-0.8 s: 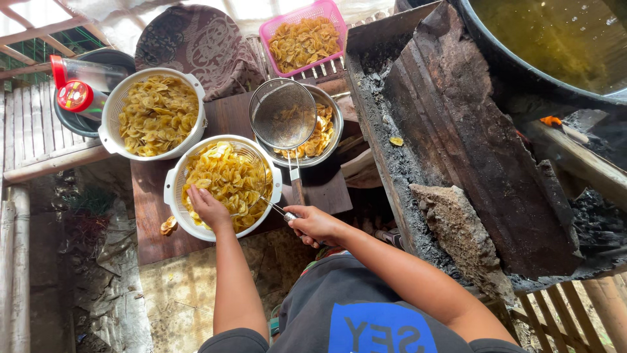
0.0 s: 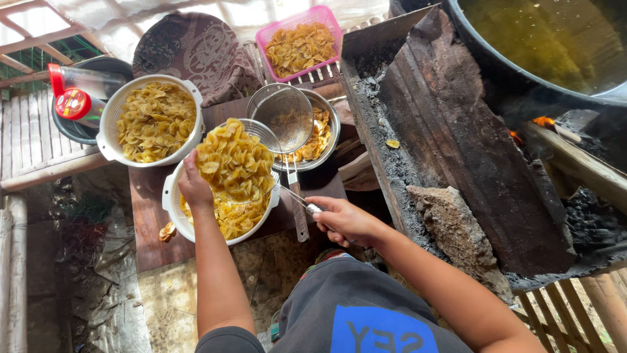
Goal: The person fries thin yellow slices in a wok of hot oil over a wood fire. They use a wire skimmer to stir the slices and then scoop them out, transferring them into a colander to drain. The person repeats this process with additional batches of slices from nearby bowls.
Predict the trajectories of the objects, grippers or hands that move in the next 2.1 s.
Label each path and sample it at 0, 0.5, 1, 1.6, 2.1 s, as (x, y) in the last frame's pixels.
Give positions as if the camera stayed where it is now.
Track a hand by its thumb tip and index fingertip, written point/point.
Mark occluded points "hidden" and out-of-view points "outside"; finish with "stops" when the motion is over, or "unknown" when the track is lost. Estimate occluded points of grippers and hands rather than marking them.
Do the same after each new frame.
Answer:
wire skimmer with metal handle: (277, 184) (366, 136) (621, 52) outside outside
bunch of thin yellow slices: (233, 159) (306, 76) (545, 3) (626, 22) (575, 26)
left hand: (185, 158)/(195, 149) (243, 40)/(256, 30) outside outside (308, 140)/(288, 123)
right hand: (316, 217)/(305, 201) (445, 201)/(416, 167) outside outside outside

